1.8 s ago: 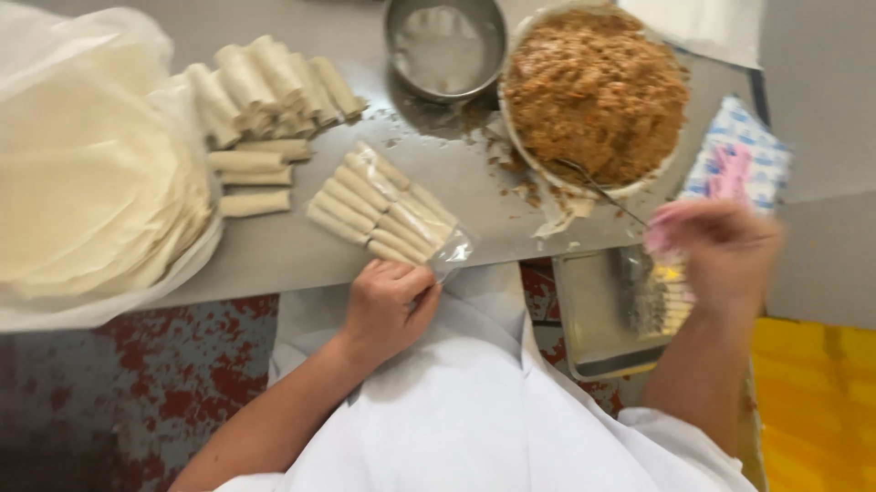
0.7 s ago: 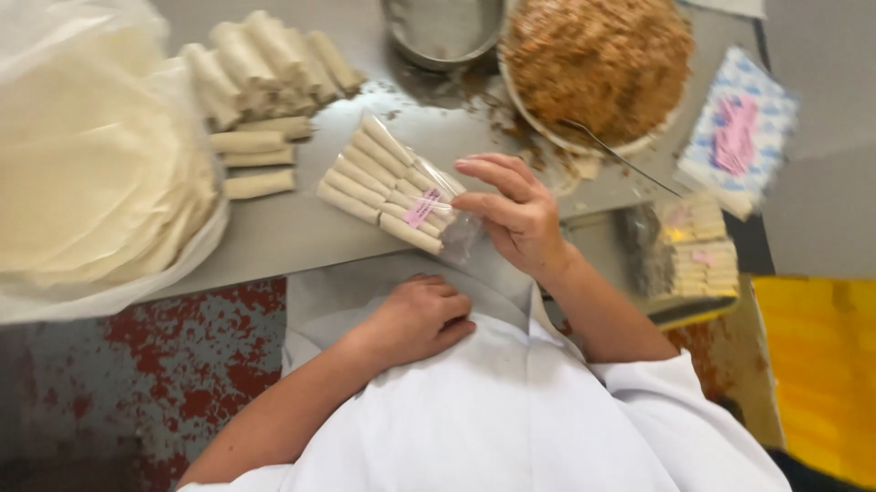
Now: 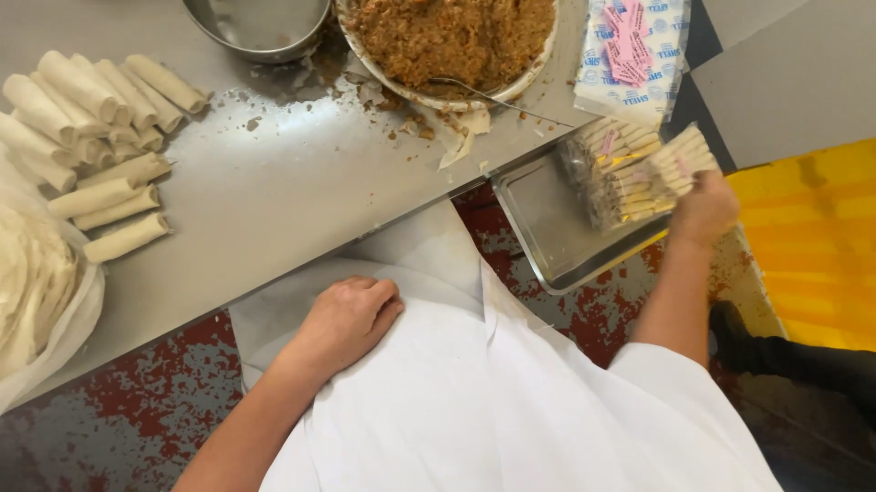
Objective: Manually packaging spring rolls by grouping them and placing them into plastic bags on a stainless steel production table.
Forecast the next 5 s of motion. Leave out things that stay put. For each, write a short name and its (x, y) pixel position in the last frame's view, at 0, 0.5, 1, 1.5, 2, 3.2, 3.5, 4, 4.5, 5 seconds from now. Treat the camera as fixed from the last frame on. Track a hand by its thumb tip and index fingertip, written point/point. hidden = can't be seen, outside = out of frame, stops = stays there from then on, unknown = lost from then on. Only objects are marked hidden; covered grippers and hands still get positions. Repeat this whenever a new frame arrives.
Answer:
clear bag packed with spring rolls: (679, 163) (651, 185) (600, 201) stops
pink paper label: (680, 167) (655, 186) hidden hidden hidden hidden hidden hidden (598, 208) (598, 208)
clear plastic bag: hidden hidden hidden hidden hidden hidden (613, 107) (603, 138) (368, 208) (267, 218)
clear plastic bag: hidden hidden hidden hidden hidden hidden hidden (600, 132) (342, 213) (231, 225)
left hand: (398, 304)/(385, 307) (390, 304)/(389, 298) (378, 302)/(366, 295) outside outside (244, 248)/(250, 255) (244, 248)/(247, 255) (262, 249)/(264, 253) (297, 253)/(291, 239) (181, 273)/(169, 287)
right hand: (706, 181)/(690, 183) (645, 224)/(650, 205) (615, 101)/(612, 103) (427, 64)/(422, 46) (279, 112)/(252, 97) (606, 100)/(588, 93) (612, 105)/(623, 107) (601, 169)/(601, 184) (380, 127)/(376, 113) (274, 192)/(264, 160)

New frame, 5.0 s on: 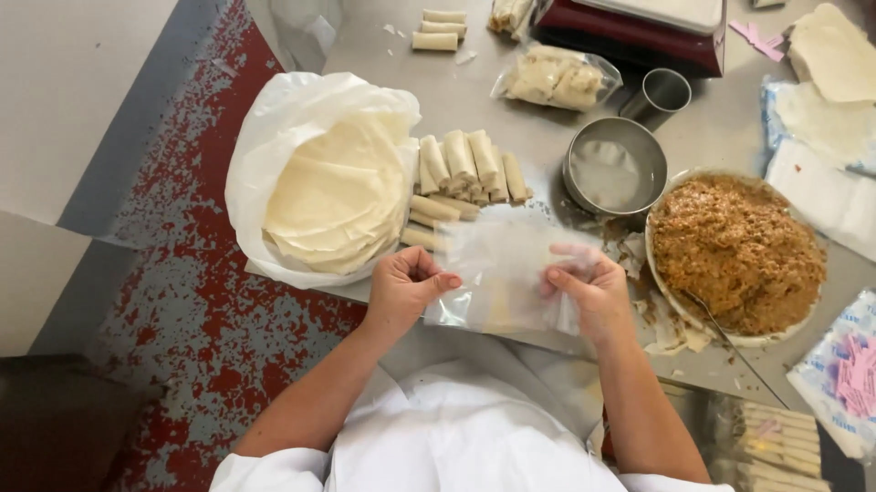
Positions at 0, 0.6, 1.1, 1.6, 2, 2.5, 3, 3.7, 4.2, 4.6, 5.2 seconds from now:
clear plastic bag: (501, 276) (395, 212) (478, 210) (527, 233) (602, 274) (536, 271) stops
clear plastic bag: (509, 273) (548, 93) (497, 111) stops
bunch of spring rolls: hidden hidden hidden hidden hidden (440, 199) (455, 188) (477, 157) (445, 148) (471, 158) (479, 175)
left hand: (458, 277)/(440, 278) (364, 178)/(353, 189) (495, 222)/(476, 222) (554, 309)/(531, 305) (581, 339)/(568, 320) (460, 212)/(461, 201) (463, 173)/(465, 161) (482, 148)/(481, 135) (449, 139)/(438, 120) (474, 147)/(468, 129) (483, 165)/(478, 156)
right hand: (546, 273)/(554, 251) (545, 99)/(560, 75) (513, 197)/(484, 201) (518, 244)/(532, 195) (646, 249)/(629, 202) (631, 335)/(626, 327) (520, 169)/(522, 154) (489, 162)/(497, 133) (482, 134)/(488, 125) (493, 157)/(503, 139) (471, 203)/(501, 158)

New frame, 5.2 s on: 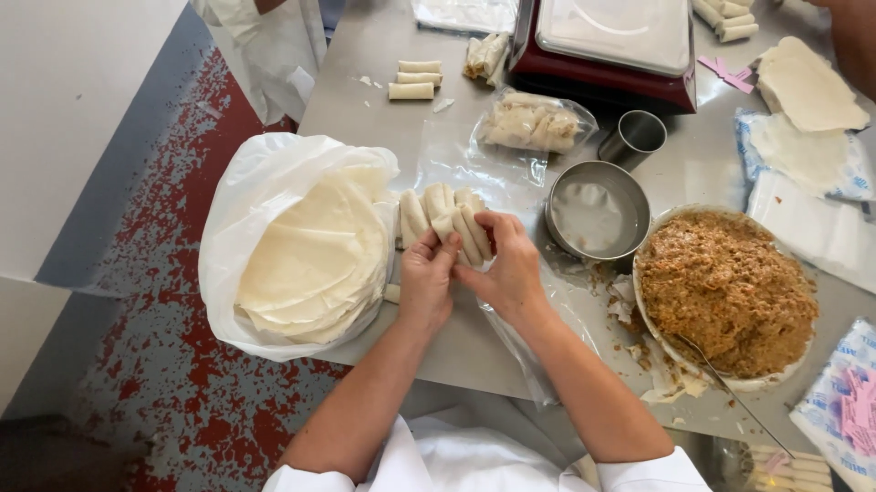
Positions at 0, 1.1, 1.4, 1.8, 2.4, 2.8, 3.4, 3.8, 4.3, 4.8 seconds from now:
bunch of spring rolls: (460, 238) (446, 268) (439, 272) (419, 285) (438, 277) (437, 281) (419, 277) (455, 279) (476, 310) (637, 329)
left hand: (464, 229)/(458, 218) (461, 260)/(453, 256) (462, 270)/(454, 257) (444, 282)/(436, 267) (450, 273)/(441, 256) (454, 282)/(444, 261) (441, 287)/(424, 268) (470, 286)/(454, 269) (467, 286)/(477, 285) (578, 416)/(553, 365)
right hand: (454, 265)/(481, 220) (473, 268)/(476, 243) (461, 270)/(461, 250) (434, 190)/(433, 186) (473, 283)/(474, 252) (468, 285)/(468, 254) (461, 203)/(458, 182) (486, 290)/(494, 253) (517, 322)/(518, 287) (617, 374)/(694, 315)

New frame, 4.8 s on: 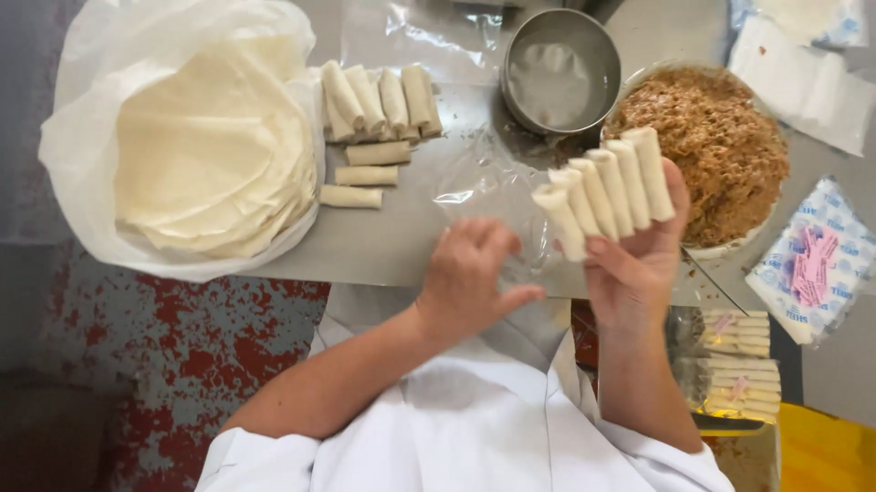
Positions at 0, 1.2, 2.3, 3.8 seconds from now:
clear plastic bag: (493, 202) (499, 201) (496, 307) (510, 263)
bunch of spring rolls: (605, 194) (558, 271) (509, 281) (466, 248)
left hand: (542, 298)/(514, 248) (515, 284)/(498, 300) (469, 255)/(464, 255) (453, 266)/(464, 232)
right hand: (581, 247)/(669, 168) (555, 301)/(594, 247) (516, 289)/(486, 245) (517, 258)/(501, 216)

